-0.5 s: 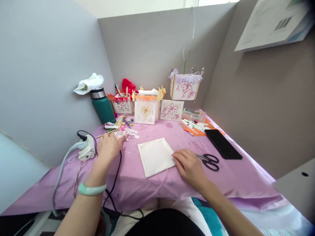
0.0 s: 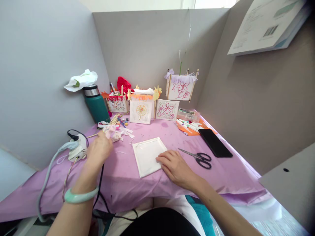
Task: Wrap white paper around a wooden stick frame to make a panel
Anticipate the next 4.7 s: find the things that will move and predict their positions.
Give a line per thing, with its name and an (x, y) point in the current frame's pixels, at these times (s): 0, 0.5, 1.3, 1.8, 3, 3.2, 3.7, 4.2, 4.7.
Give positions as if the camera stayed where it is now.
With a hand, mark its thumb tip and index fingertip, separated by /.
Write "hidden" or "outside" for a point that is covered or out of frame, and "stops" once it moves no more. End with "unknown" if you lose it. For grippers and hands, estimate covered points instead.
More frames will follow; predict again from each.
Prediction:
pink hot glue gun: (111, 133) (136, 149) (146, 165) (146, 165) (137, 170) (137, 170) (148, 161) (139, 162) (113, 134)
left hand: (109, 138)/(103, 135) (141, 161)/(138, 162) (150, 178)/(144, 179) (151, 179)/(143, 180) (140, 184)/(134, 186) (139, 184)/(134, 186) (150, 176)/(146, 175) (140, 172)/(137, 166) (114, 139)/(110, 135)
right hand: (163, 165)/(157, 161) (165, 167)/(162, 169) (168, 170)/(162, 170) stops

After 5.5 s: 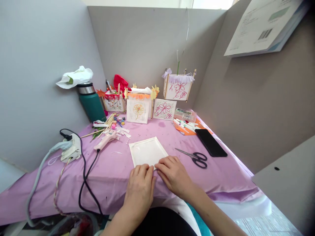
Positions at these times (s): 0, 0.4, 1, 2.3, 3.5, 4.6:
white paper-covered square frame: (149, 154) (149, 154) (149, 154) (150, 154) (153, 155) (149, 147)
left hand: (153, 175)/(154, 168) (153, 174)/(155, 170) (151, 173)/(156, 168) (157, 168)/(160, 170) (136, 144)/(137, 146) (156, 169)/(159, 171)
right hand: (159, 170)/(155, 168) (158, 170)/(155, 169) (170, 161)/(166, 159) (175, 155)/(172, 152) (195, 154)/(192, 153) (167, 154)/(165, 154)

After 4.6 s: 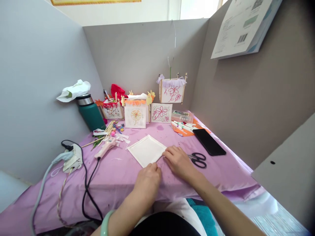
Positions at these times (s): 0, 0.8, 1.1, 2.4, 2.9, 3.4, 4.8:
white paper-covered square frame: (147, 151) (148, 151) (143, 155) (143, 155) (146, 156) (154, 158) (153, 158)
left hand: (156, 172)/(159, 175) (124, 148)/(128, 149) (116, 154)/(117, 155) (123, 137)/(126, 136) (128, 151)/(129, 149) (144, 157)/(147, 157) (143, 154)/(143, 149)
right hand: (166, 157)/(164, 157) (170, 157)/(167, 157) (170, 156)/(167, 157) (171, 156)/(168, 157) (190, 157)/(185, 156) (176, 149)/(174, 149) (163, 150)/(158, 145)

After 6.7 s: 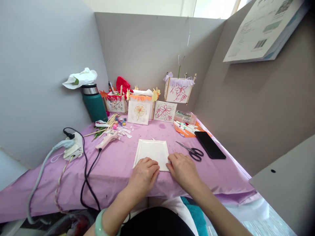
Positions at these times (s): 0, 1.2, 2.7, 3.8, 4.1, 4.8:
pink hot glue gun: (108, 139) (111, 136) (158, 162) (158, 163) (155, 163) (112, 136)
left hand: (159, 169)/(162, 170) (110, 141)/(108, 133) (163, 173)/(157, 177) (164, 174)/(157, 179) (158, 174)/(154, 177) (111, 141)/(107, 137)
right hand: (169, 162)/(170, 163) (173, 160)/(171, 162) (174, 161)/(170, 159) (174, 161)/(170, 159) (174, 158)/(170, 156) (171, 161)/(169, 162)

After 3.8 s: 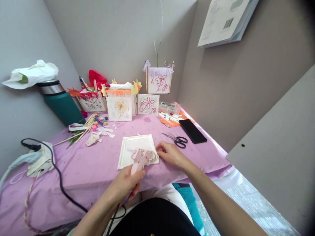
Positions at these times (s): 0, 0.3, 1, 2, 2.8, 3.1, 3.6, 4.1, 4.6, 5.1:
pink hot glue gun: (141, 159) (138, 160) (90, 139) (86, 144) stops
left hand: (148, 170)/(142, 176) (142, 170)/(139, 174) (90, 145)/(84, 141) (124, 158)/(125, 154) (157, 167)/(156, 163) (157, 167)/(159, 165) (157, 165)/(155, 160) (156, 154)/(153, 144) (153, 147)/(153, 144) (140, 134)/(138, 130)

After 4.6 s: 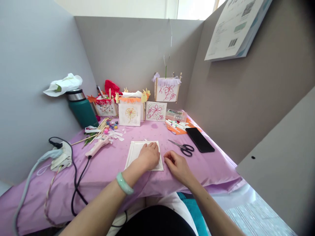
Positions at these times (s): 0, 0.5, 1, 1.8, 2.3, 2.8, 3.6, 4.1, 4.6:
left hand: (160, 153)/(160, 149) (148, 139)/(146, 135) (125, 138)/(127, 139) (130, 143)/(131, 139) (131, 153)/(134, 152) (139, 147)/(142, 148) unknown
right hand: (167, 159)/(165, 159) (167, 159)/(165, 160) (165, 155)/(163, 156) (224, 188)/(218, 184) (163, 160)/(160, 162) (162, 158)/(159, 159) (162, 163)/(160, 159) (162, 168)/(160, 171) (164, 162)/(159, 164)

